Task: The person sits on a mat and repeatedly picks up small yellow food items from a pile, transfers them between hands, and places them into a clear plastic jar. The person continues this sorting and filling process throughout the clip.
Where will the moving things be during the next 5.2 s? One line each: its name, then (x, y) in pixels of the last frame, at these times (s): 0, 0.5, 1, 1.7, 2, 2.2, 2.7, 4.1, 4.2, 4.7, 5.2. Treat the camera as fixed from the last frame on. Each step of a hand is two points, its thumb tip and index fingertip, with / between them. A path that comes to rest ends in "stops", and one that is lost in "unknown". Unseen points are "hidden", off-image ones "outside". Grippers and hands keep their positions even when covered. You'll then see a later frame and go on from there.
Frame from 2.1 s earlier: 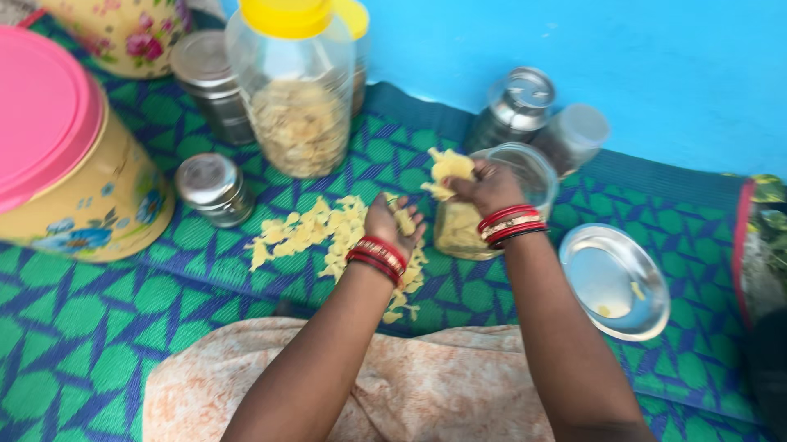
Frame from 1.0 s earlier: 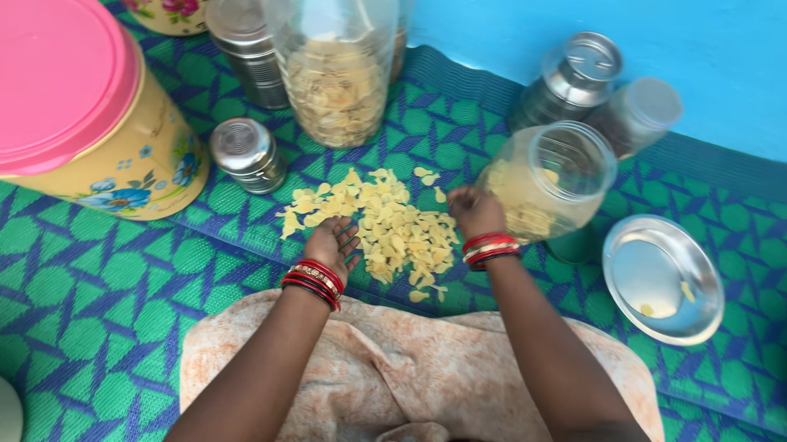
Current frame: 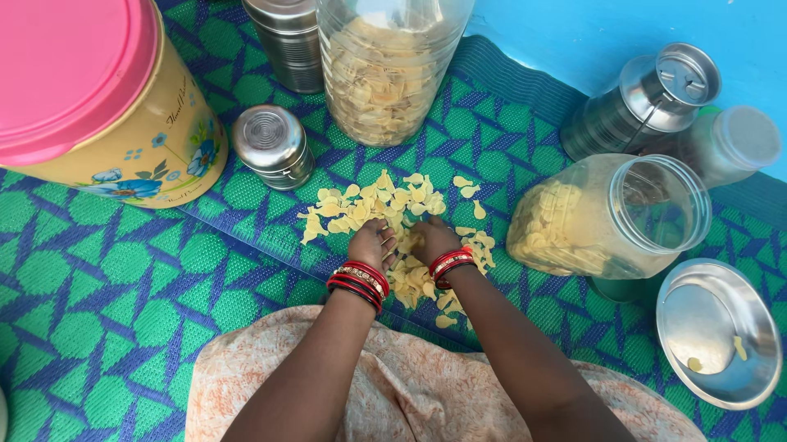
handful of yellow snack pieces: hidden hidden hidden hidden hidden (442, 240) (451, 246) (694, 190) hidden hidden hidden
left hand: (373, 221)/(386, 220) (379, 225)/(387, 226) (379, 228)/(387, 228) (384, 229)/(390, 226) (386, 229)/(393, 227) (387, 229)/(394, 228) (428, 232)/(433, 234) (406, 226)/(398, 220) (404, 225)/(397, 220) (391, 224)/(392, 224) (395, 224)/(398, 229)
right hand: (414, 252)/(412, 231) (545, 206)/(542, 194) (648, 213)/(641, 197) (414, 300)/(419, 240) (428, 257)/(424, 242) (450, 238)/(447, 230) (461, 256)/(449, 224) (739, 167)/(729, 158) (729, 174)/(732, 162) (429, 284)/(446, 240) (441, 277)/(440, 254)

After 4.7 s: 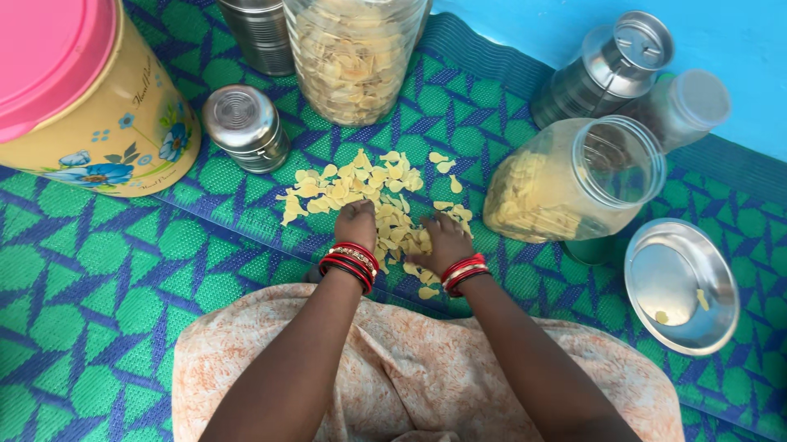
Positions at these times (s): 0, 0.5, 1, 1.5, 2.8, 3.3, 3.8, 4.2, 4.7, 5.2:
handful of yellow snack pieces: hidden hidden (445, 222) (472, 222) (435, 242) (448, 232) (462, 222) (445, 213) (432, 217) (421, 224)
left hand: (368, 202)/(370, 203) (373, 203)/(376, 208) (410, 213)/(412, 214) (420, 220)/(421, 219) (422, 220)/(417, 220) (385, 218)/(393, 215) (385, 212)/(390, 212) (434, 216)/(433, 218) (419, 205)/(427, 215) (417, 210)/(423, 213)
right hand: (408, 259)/(424, 216) (421, 253)/(419, 230) (445, 222)/(445, 212) (494, 202)/(471, 199) (467, 211)/(428, 216) (484, 208)/(448, 209) (479, 237)/(464, 198) (445, 226)/(437, 195) (448, 232)/(438, 194) (436, 222)/(434, 199)

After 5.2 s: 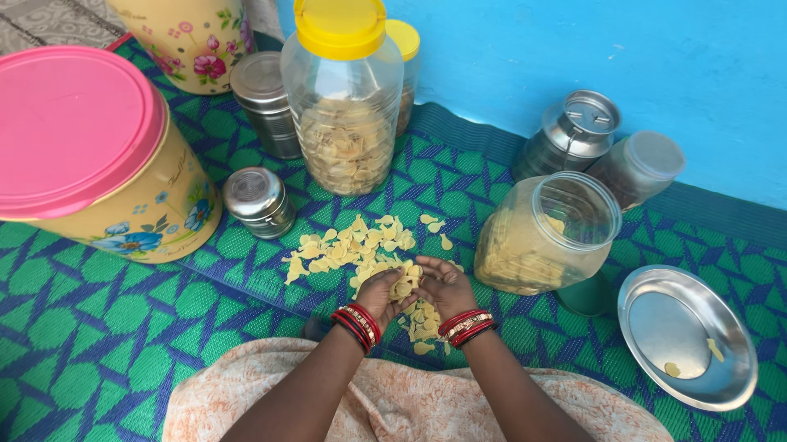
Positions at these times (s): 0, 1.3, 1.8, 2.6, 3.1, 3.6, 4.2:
handful of yellow snack pieces: (405, 281) (393, 279) (398, 284) (398, 288) (398, 293) (374, 277) (340, 254)
left hand: (400, 268)/(407, 271) (392, 254)/(398, 259) (384, 253)/(408, 263) (385, 254)/(404, 270) (390, 261)/(409, 273) (364, 252)/(374, 256) (329, 231)/(336, 233)
right hand: (419, 279)/(417, 258) (446, 274)/(437, 249) (430, 268)/(423, 255) (453, 271)/(443, 262) (408, 293)/(408, 273) (430, 342)/(438, 327) (406, 371)/(400, 372)

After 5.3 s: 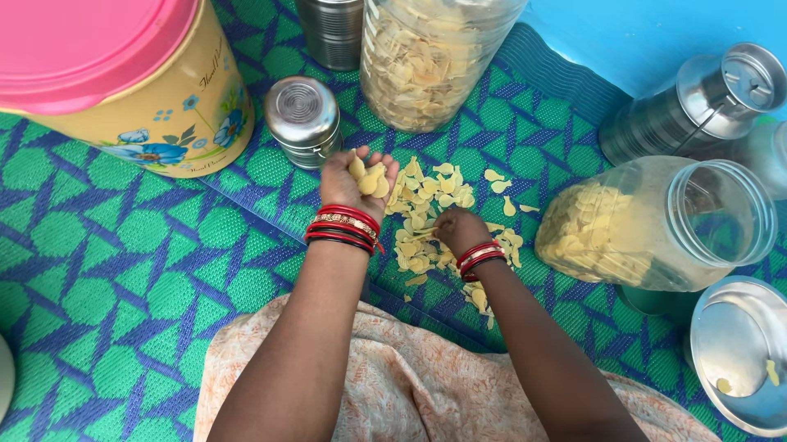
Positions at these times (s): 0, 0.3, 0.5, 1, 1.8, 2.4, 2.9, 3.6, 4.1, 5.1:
handful of yellow snack pieces: (369, 177) (372, 180) (375, 180) (387, 186) (665, 212) hidden hidden hidden hidden hidden
handful of yellow snack pieces: hidden hidden hidden hidden hidden hidden hidden (444, 236) (418, 232) (418, 235)
left hand: (349, 150)/(363, 150) (353, 153)/(368, 152) (356, 153)/(371, 152) (368, 157)/(382, 159) (690, 106)/(695, 118) (405, 209)/(418, 210) (410, 206)/(418, 210) (421, 211)/(444, 220) (407, 211)/(422, 211) (411, 212)/(423, 212)
right hand: (435, 235)/(437, 229) (424, 221)/(424, 215) (401, 245)/(418, 211) (419, 222)/(430, 210) (727, 215)/(746, 188) (502, 255)/(502, 241) (448, 261)/(458, 227) (480, 220)/(471, 209) (496, 253)/(506, 232) (493, 240)/(495, 218)

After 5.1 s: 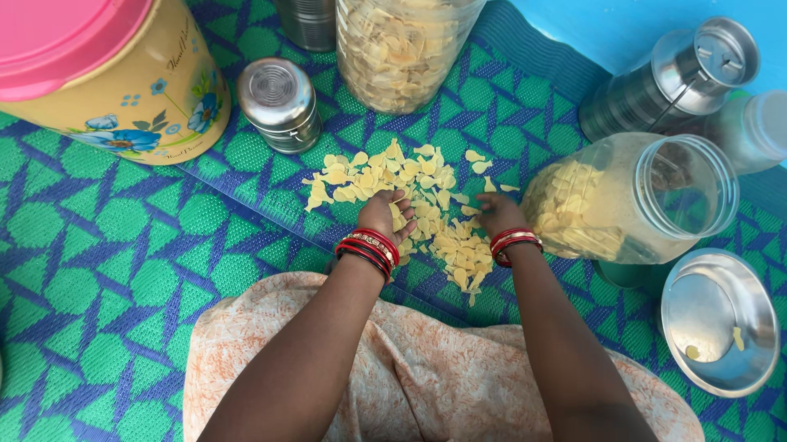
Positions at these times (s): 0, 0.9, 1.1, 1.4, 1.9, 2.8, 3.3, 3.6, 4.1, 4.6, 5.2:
pile of yellow snack pieces: (424, 209) (424, 209) (424, 209) (424, 209) (424, 209) (424, 209) (424, 209) (424, 209) (424, 209) (424, 209) (412, 199)
handful of yellow snack pieces: (397, 217) (398, 219) (398, 219) (399, 219) (400, 221) (373, 196) (390, 208) (393, 209) (359, 181) (315, 170) (303, 176)
left hand: (389, 194)/(402, 194) (387, 196)/(402, 195) (388, 194)/(402, 196) (389, 195)/(403, 196) (391, 195)/(405, 199) (354, 173)/(372, 174) (373, 182)/(394, 186) (376, 180)/(397, 185) (338, 156)/(356, 158) (288, 151)/(303, 145) (276, 154)/(287, 148)
right hand: (474, 219)/(476, 198) (482, 215)/(482, 203) (464, 226)/(469, 212) (453, 234)/(468, 216) (456, 216)/(461, 197) (419, 228)/(429, 212) (435, 195)/(441, 203) (433, 192)/(427, 196) (418, 220)/(433, 199) (415, 188)/(420, 169) (318, 205)/(317, 176)

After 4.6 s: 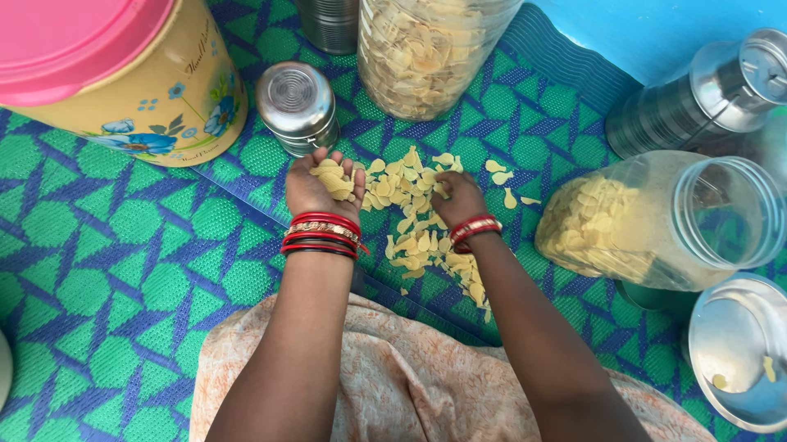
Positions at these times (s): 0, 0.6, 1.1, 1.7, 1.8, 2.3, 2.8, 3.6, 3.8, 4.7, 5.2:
pile of yellow snack pieces: (416, 219) (433, 213) (445, 225) (428, 230) (426, 234) (436, 262) stops
handful of yellow snack pieces: (333, 179) (320, 184) (354, 186) (353, 186) (353, 185) (366, 190) (384, 197) (394, 204) (394, 205) (421, 216) (391, 205)
left hand: (307, 159)/(322, 153) (294, 161)/(305, 155) (331, 164)/(345, 161) (329, 163)/(342, 160) (331, 162)/(343, 159) (343, 165)/(356, 162) (368, 171)/(383, 171) (379, 178)/(394, 179) (379, 177)/(394, 179) (405, 185)/(430, 193) (371, 180)/(389, 183)
right hand: (433, 197)/(438, 177) (332, 210)/(332, 181) (459, 178)/(468, 170) (403, 195)/(405, 167) (410, 215)/(409, 196) (505, 213)/(503, 191) (435, 263)/(445, 224) (445, 242)/(440, 193) (448, 230)/(445, 199) (455, 196)/(449, 184) (430, 227)/(447, 189)

